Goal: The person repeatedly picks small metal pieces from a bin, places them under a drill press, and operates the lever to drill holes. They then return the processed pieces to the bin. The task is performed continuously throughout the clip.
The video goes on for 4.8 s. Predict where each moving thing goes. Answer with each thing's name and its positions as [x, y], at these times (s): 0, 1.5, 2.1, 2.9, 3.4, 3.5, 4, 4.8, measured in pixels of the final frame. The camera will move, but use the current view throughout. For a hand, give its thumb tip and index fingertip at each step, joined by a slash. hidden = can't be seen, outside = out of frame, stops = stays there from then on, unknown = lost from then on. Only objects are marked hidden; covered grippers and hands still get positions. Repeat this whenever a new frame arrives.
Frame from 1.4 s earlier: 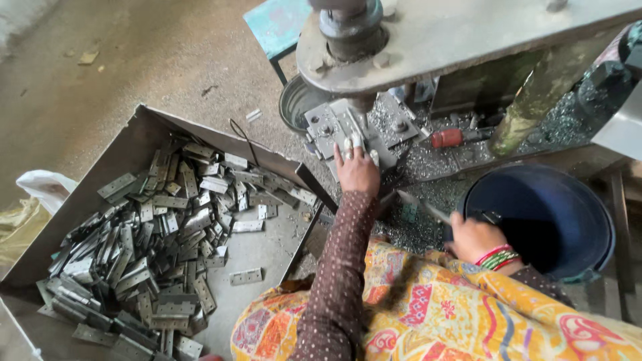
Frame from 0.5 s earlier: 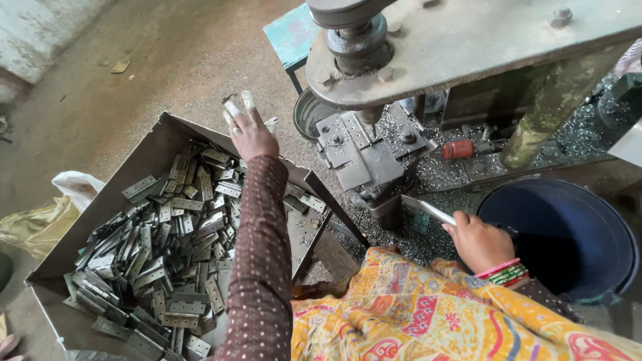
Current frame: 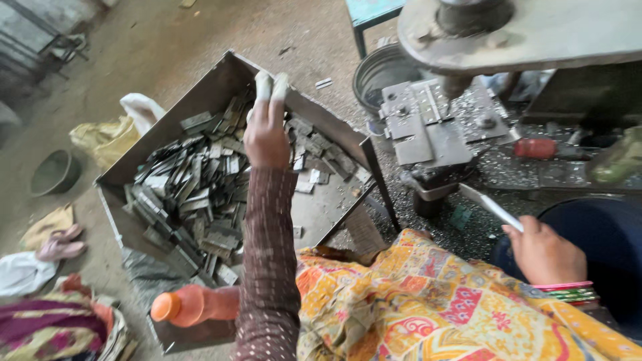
drill press lever handle: [494, 208] [500, 208] [505, 210] [501, 210] [503, 205] [504, 206] [506, 210] [509, 211]
wire hook with loop handle: hidden [286, 137] [276, 184] [312, 180] [256, 188] [250, 167] [267, 156] [253, 197]
left hand: [270, 116]/[280, 88] [295, 167]/[290, 163] [268, 216]/[268, 213] [306, 219]/[306, 203] [253, 237]/[253, 220] [253, 215]/[251, 201] [271, 191]/[268, 192] [251, 240]/[253, 225]
right hand: [508, 228]/[525, 230] [521, 230]/[547, 243] [525, 236]/[553, 251] [519, 235]/[547, 246] [523, 232]/[550, 249] [525, 233]/[551, 250] [522, 232]/[549, 246] [530, 239]/[554, 253]

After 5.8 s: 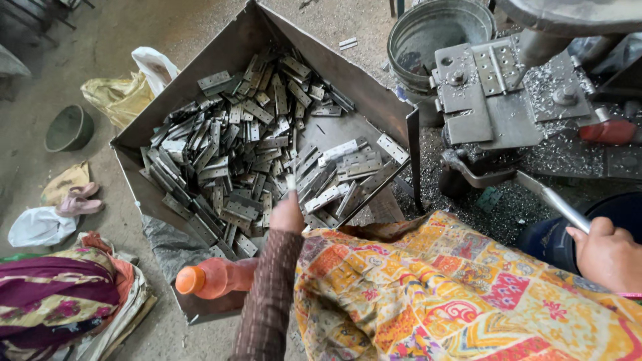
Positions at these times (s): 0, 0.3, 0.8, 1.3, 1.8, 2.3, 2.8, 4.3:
drill press lever handle: [554, 201] [554, 202] [552, 199] [550, 201] [548, 199] [549, 199] [543, 207] [541, 209]
wire hook with loop handle: [294, 158] [291, 178] [311, 154] [332, 121] [362, 77] stops
steel hinge: hidden hidden hidden hidden hidden [295, 183] [459, 131] [495, 118]
left hand: [293, 205]/[293, 198] [286, 214]/[287, 209] [305, 211]/[303, 187] [314, 94]/[328, 78] [318, 192]/[311, 178] [310, 182]/[298, 173] [449, 143]/[443, 123] [502, 150]/[490, 142]
right hand: [573, 234]/[603, 251] [576, 234]/[607, 252] [573, 231]/[602, 251] [566, 230]/[599, 249] [569, 231]/[600, 251] [567, 227]/[601, 248] [557, 237]/[587, 242] [557, 243]/[584, 248]

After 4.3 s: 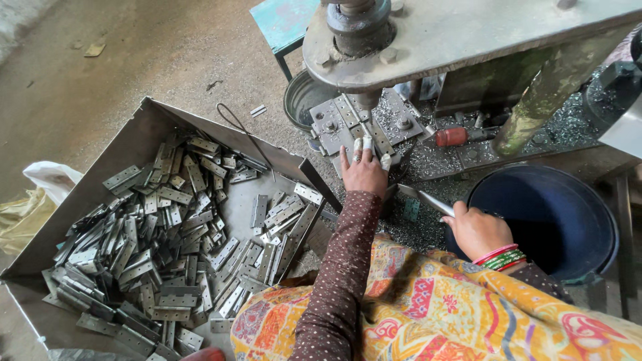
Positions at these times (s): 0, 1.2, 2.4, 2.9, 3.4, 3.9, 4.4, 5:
steel hinge: [369, 138] [357, 122] [385, 159] [357, 136] [380, 153] [380, 154] [346, 140] [375, 152]
left hand: [381, 161]/[373, 157] [368, 148]/[365, 155] [376, 188]/[378, 172] [365, 151]/[363, 138] [385, 183]/[366, 158] [369, 160]/[368, 150] [331, 145]/[337, 130] [364, 167]/[371, 156]
right hand: [447, 221]/[465, 219] [451, 237]/[464, 227] [446, 226]/[462, 217] [448, 224]/[463, 217] [448, 223]/[465, 217] [450, 225]/[464, 217] stops

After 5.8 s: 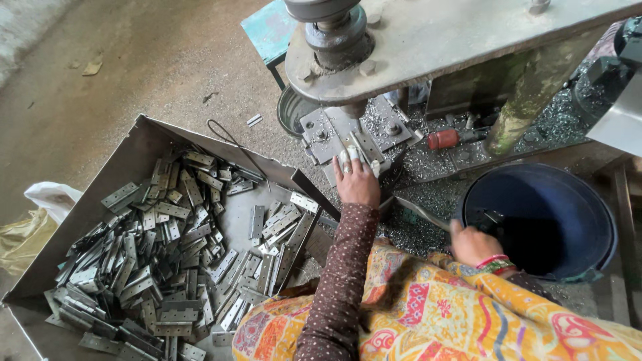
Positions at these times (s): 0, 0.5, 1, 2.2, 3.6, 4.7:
steel hinge: [363, 148] [356, 140] [352, 130] [346, 121] stops
steel hinge: hidden hidden hidden [284, 227] [345, 160] [364, 146]
left hand: [367, 168]/[362, 161] [368, 163]/[363, 157] [363, 158]/[359, 152] [319, 217]/[311, 214] [351, 169]/[346, 144] [378, 164]/[364, 159]
right hand: [451, 243]/[460, 232] [454, 237]/[458, 225] [449, 236]/[463, 222] [449, 235]/[470, 225] [443, 232]/[459, 222] [460, 251]/[461, 235]

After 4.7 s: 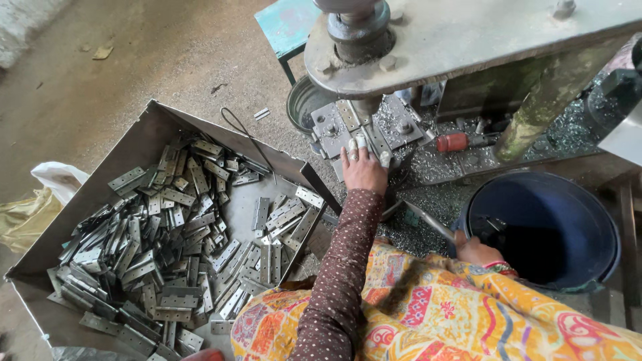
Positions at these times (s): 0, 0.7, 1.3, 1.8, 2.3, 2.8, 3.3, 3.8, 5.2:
drill press lever handle: [429, 219] [428, 219] [429, 217] [426, 214] [429, 204] [430, 202] [430, 204] [429, 215] [431, 207]
steel hinge: [370, 141] [362, 133] [356, 125] [348, 112] [393, 167] [378, 148] [383, 151] [371, 141] [363, 129]
left hand: [384, 160]/[369, 154] [377, 158]/[368, 148] [368, 155]/[365, 149] [361, 146]/[360, 143] [381, 182]/[378, 173] [379, 165]/[376, 148] [391, 182]/[376, 166] [382, 167]/[371, 163] [372, 152]/[366, 153]
right hand: [460, 251]/[462, 234] [455, 253]/[463, 244] [456, 242]/[461, 236] [454, 235]/[461, 246] [444, 229]/[461, 221] [447, 229]/[463, 220] [445, 231]/[462, 223] [455, 244]/[464, 235] [461, 241]/[466, 228]

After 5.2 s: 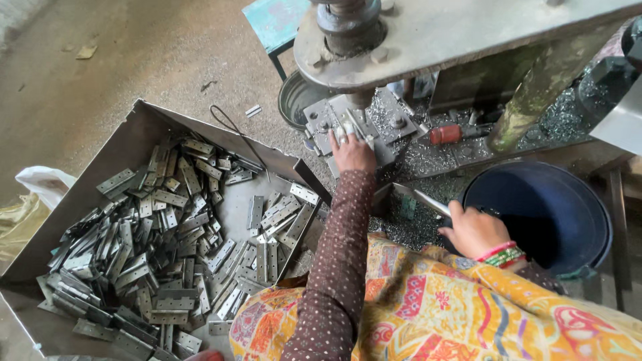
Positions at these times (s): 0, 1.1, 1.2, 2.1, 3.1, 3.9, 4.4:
drill press lever handle: [426, 200] [436, 203] [432, 198] [424, 198] [425, 213] stops
steel hinge: [354, 124] [345, 111] [345, 111] [345, 111] [345, 111] [339, 107] hidden
steel hinge: hidden hidden hidden [308, 160] [363, 137] [358, 131] [350, 126]
left hand: [364, 147]/[358, 148] [322, 193]/[313, 188] [290, 217]/[277, 219] [306, 175]/[295, 157] [376, 156]/[365, 150] [367, 154]/[365, 152] [365, 154]/[362, 151]
right hand: [457, 233]/[461, 219] [450, 233]/[472, 223] [450, 231]/[473, 221] [444, 228]/[462, 218] [453, 241]/[459, 232] [455, 234]/[463, 229] [452, 241]/[463, 225]

